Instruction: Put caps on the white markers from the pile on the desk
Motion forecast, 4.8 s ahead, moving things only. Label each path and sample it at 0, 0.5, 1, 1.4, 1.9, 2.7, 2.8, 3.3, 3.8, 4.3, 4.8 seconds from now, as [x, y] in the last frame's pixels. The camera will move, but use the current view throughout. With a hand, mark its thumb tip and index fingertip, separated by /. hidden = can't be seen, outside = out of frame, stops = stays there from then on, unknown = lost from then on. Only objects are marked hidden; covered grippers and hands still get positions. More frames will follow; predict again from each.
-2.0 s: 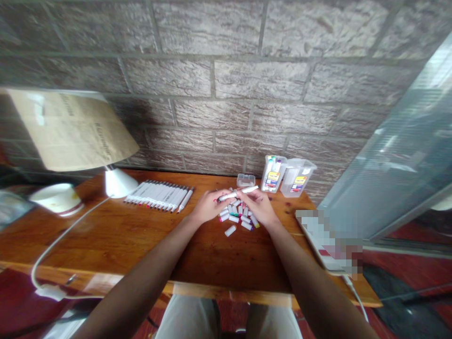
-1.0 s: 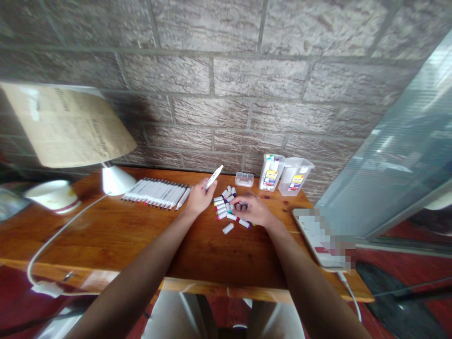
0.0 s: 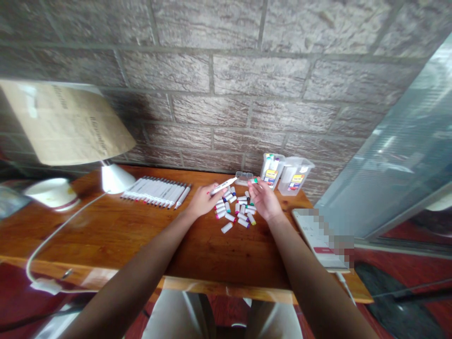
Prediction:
white marker cap with green end: [253, 181] [249, 182] [249, 181] [248, 181] [245, 182] [244, 184] [245, 184] [245, 185] [245, 185] [242, 186] [241, 187]
right hand: [255, 178]/[256, 179] [256, 178]/[255, 178] [253, 180]/[254, 175] [250, 181]/[252, 178] [246, 184]/[247, 179] [242, 187]/[242, 184] [241, 188]/[242, 185] [238, 191]/[239, 188] [236, 193]/[238, 185] [246, 184]/[245, 179] [244, 185]/[243, 181]

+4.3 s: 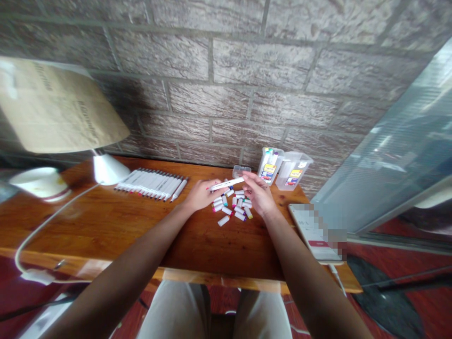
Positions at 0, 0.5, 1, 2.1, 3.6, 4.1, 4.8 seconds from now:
right hand: [244, 178]/[243, 173] [242, 180]/[241, 175] [242, 179]/[241, 177] [242, 178]/[240, 178] [241, 179]/[241, 183] [241, 179]/[240, 182] [231, 191]/[232, 182]

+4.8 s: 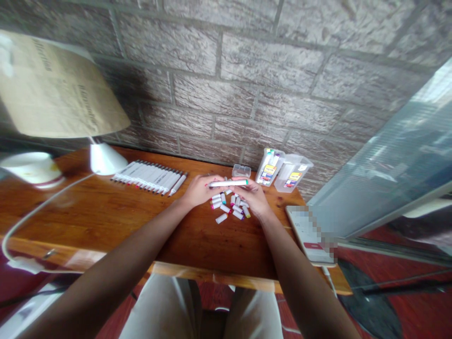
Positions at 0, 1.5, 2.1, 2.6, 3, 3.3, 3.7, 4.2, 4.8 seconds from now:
white marker with green ends: [225, 184] [240, 183] [265, 186] [267, 191] [259, 189] [254, 189] [245, 188] [242, 182] [242, 183]
left hand: [228, 188]/[225, 185] [229, 190]/[228, 189] [227, 187]/[227, 188] [227, 186]/[225, 189] [228, 188]/[226, 189] [232, 196]/[232, 191] [231, 193]/[232, 192] [227, 190]/[227, 187] [228, 189]/[227, 186]
right hand: [232, 189]/[232, 180] [244, 174]/[240, 178] [297, 175]/[275, 187] [296, 175]/[278, 192] [288, 170]/[270, 188] [272, 165]/[265, 189] [262, 171]/[243, 187] [239, 179]/[241, 177] [240, 177]/[239, 184]

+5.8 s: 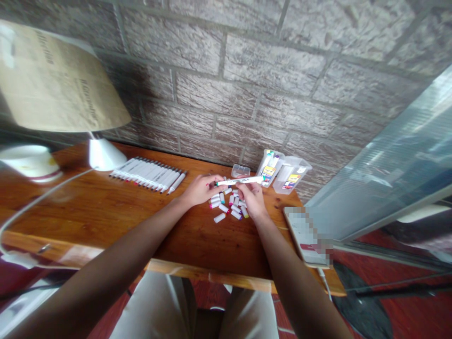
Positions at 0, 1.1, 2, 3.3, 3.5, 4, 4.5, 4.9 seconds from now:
white marker with green ends: [240, 181] [223, 177] [310, 140] hidden hidden hidden hidden hidden
left hand: [226, 188]/[225, 185] [217, 170]/[219, 169] [216, 170]/[217, 174] [213, 168]/[214, 173] [214, 171]/[214, 179] [214, 173]/[207, 182] [218, 179]/[218, 173] [223, 185]/[225, 180]
right hand: [237, 182]/[237, 179] [224, 190]/[223, 187] [288, 145]/[286, 152] [279, 149]/[277, 147] [260, 160]/[258, 158] [249, 181]/[246, 185] [241, 183]/[239, 181] [229, 185]/[228, 187]

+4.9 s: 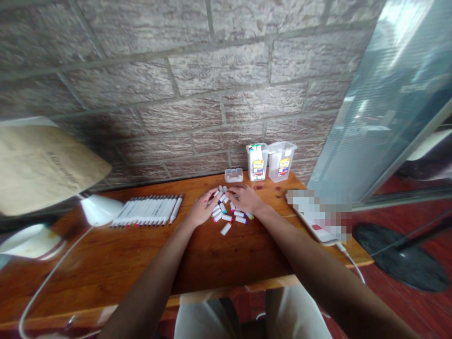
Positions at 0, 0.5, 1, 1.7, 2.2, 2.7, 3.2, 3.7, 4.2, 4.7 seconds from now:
left hand: [219, 196]/[220, 190] [219, 196]/[221, 191] [221, 198]/[223, 193] [221, 198]/[223, 192] [228, 209]/[228, 193] [228, 231]/[227, 193] [229, 221]/[228, 192] [240, 231]/[234, 191] [237, 225]/[233, 190] [230, 230]/[228, 190]

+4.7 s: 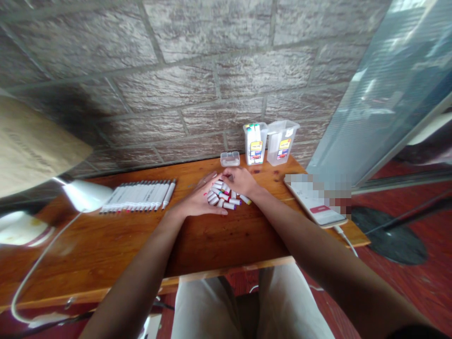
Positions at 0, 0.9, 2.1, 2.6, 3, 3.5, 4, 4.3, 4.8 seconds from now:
white marker with gray tip: [169, 194] [169, 194] [169, 194] [169, 194] [169, 194] [180, 188] [198, 179] [199, 180] [204, 182]
left hand: [225, 214]/[224, 174] [224, 213]/[222, 175] [223, 208]/[223, 176] [224, 204]/[223, 176] [206, 180]/[204, 173] [185, 187]/[183, 190] [199, 169]/[201, 170] [200, 172]/[201, 170] [204, 174]/[207, 170]
right hand: [223, 177]/[222, 179] [223, 177]/[222, 179] [223, 177]/[222, 179] [224, 177]/[222, 180] [227, 174]/[225, 176] [227, 175]/[224, 177] [223, 166]/[223, 173] stops

